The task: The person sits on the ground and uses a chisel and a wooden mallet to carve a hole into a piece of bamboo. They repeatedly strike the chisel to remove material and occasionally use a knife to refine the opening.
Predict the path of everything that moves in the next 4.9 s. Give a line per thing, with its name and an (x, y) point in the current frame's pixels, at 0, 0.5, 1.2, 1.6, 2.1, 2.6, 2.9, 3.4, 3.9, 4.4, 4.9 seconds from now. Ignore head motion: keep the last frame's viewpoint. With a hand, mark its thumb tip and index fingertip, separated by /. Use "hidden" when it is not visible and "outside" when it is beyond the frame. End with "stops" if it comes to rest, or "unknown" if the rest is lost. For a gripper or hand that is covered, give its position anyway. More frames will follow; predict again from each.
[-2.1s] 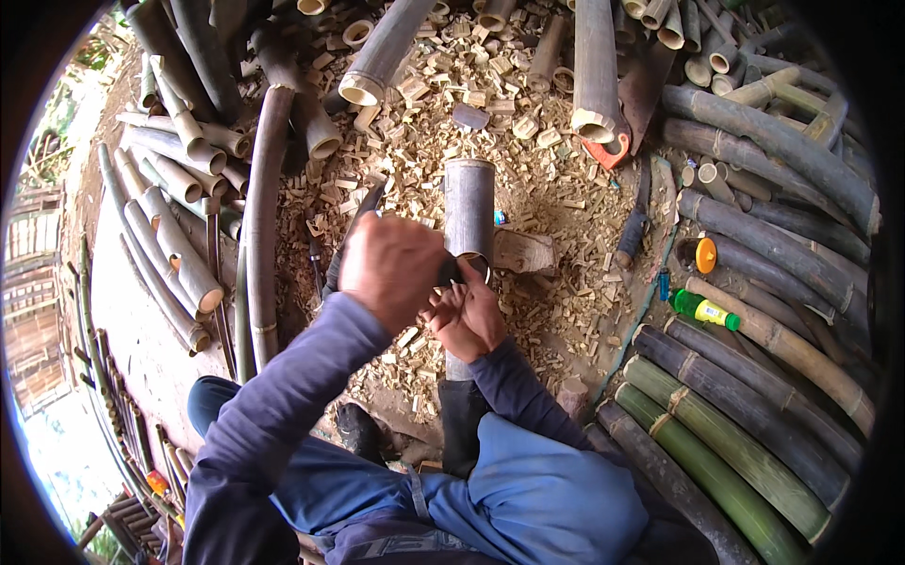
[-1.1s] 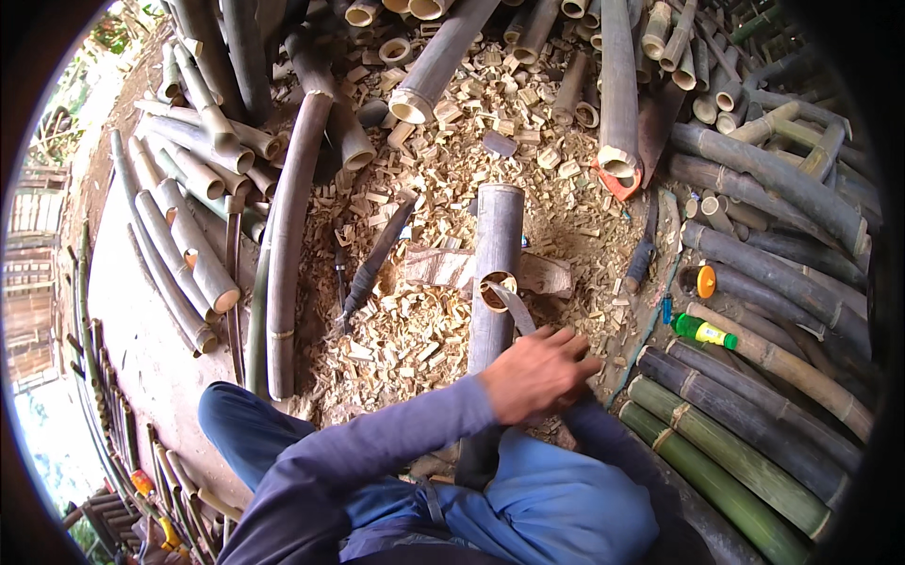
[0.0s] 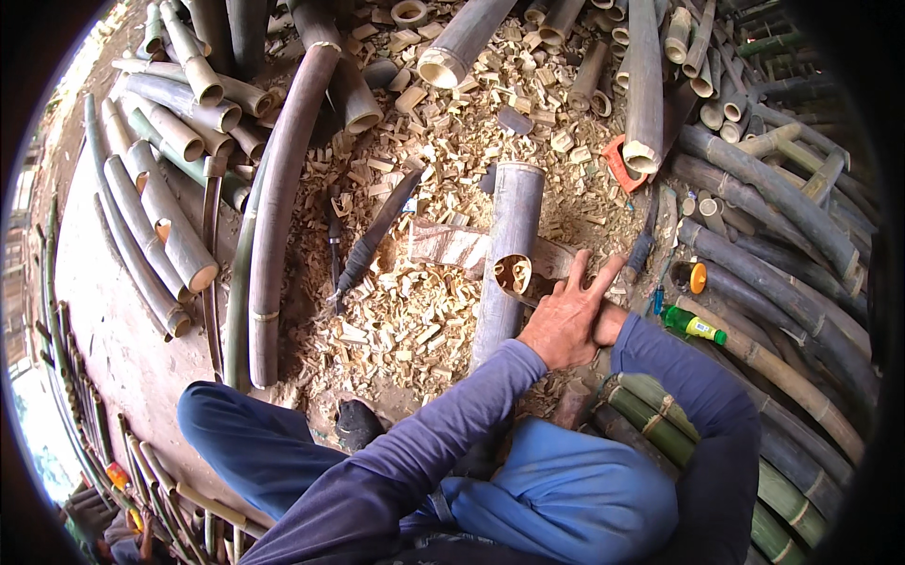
curved knife with black-wrapped wooden handle: (549, 307) (542, 304) (546, 293) (539, 299) (531, 345) (577, 326) (564, 330) stops
narrow chisel with round handle: (334, 243) (334, 243) (334, 243) (334, 243) (334, 243) (335, 218) (348, 183) (601, 285) (567, 312) (572, 289) (567, 288)
thick wooden mallet: (573, 405) (573, 405) (573, 405) (573, 405) (573, 407) (573, 408) (574, 409) (581, 414) (612, 405) (649, 335) (658, 343)
left hand: (585, 342)/(616, 256) (593, 344)/(604, 271) (579, 357)/(596, 270) (587, 353)/(595, 282) (563, 300)/(582, 211) (360, 228)/(338, 213) (384, 183)/(387, 176) (667, 314)/(677, 297) (625, 343)/(625, 329) (633, 321)/(629, 308) (646, 327)/(641, 313)
right hand: (563, 324)/(555, 301) (573, 318)/(567, 292) (549, 320)/(546, 285) (555, 317)/(552, 287) (558, 322)/(530, 322) (589, 348)/(619, 334) (585, 429)/(611, 421) (589, 443)/(600, 425) (641, 432)/(648, 408) (680, 396)/(725, 346) (689, 407)/(733, 359)

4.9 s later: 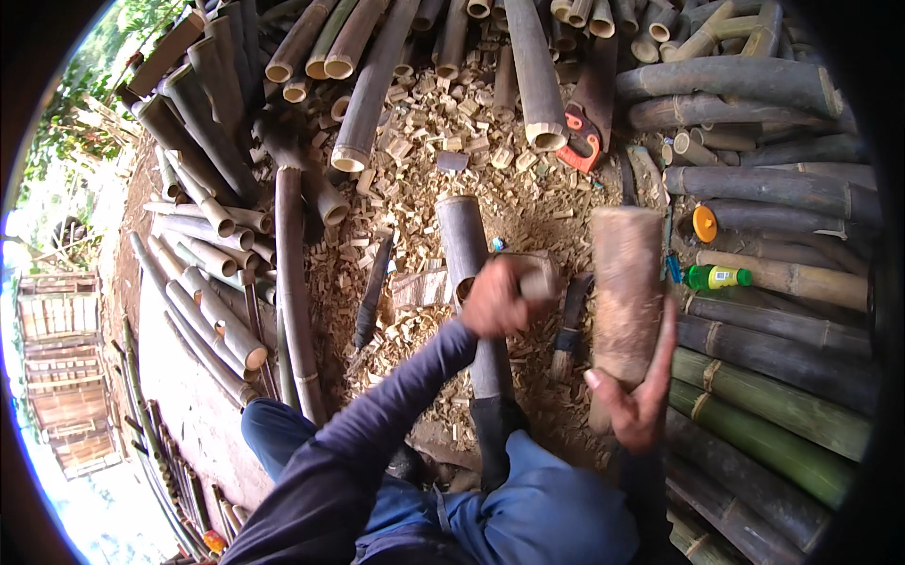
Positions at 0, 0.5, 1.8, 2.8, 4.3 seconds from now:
narrow chisel with round handle: (509, 290) (545, 257) hidden (335, 330) hidden
thick wooden mallet: (624, 311) (669, 266) (237, 311) (234, 302) (249, 345)
left hand: (551, 297)/(545, 285) (567, 283)/(564, 272) (344, 273)/(350, 255) (369, 302)/(379, 306) (420, 298)/(419, 277)
right hand: (600, 372)/(665, 292) (637, 305)/(710, 253) (297, 318)/(222, 288) (324, 360)/(221, 252) (312, 373)/(235, 309)

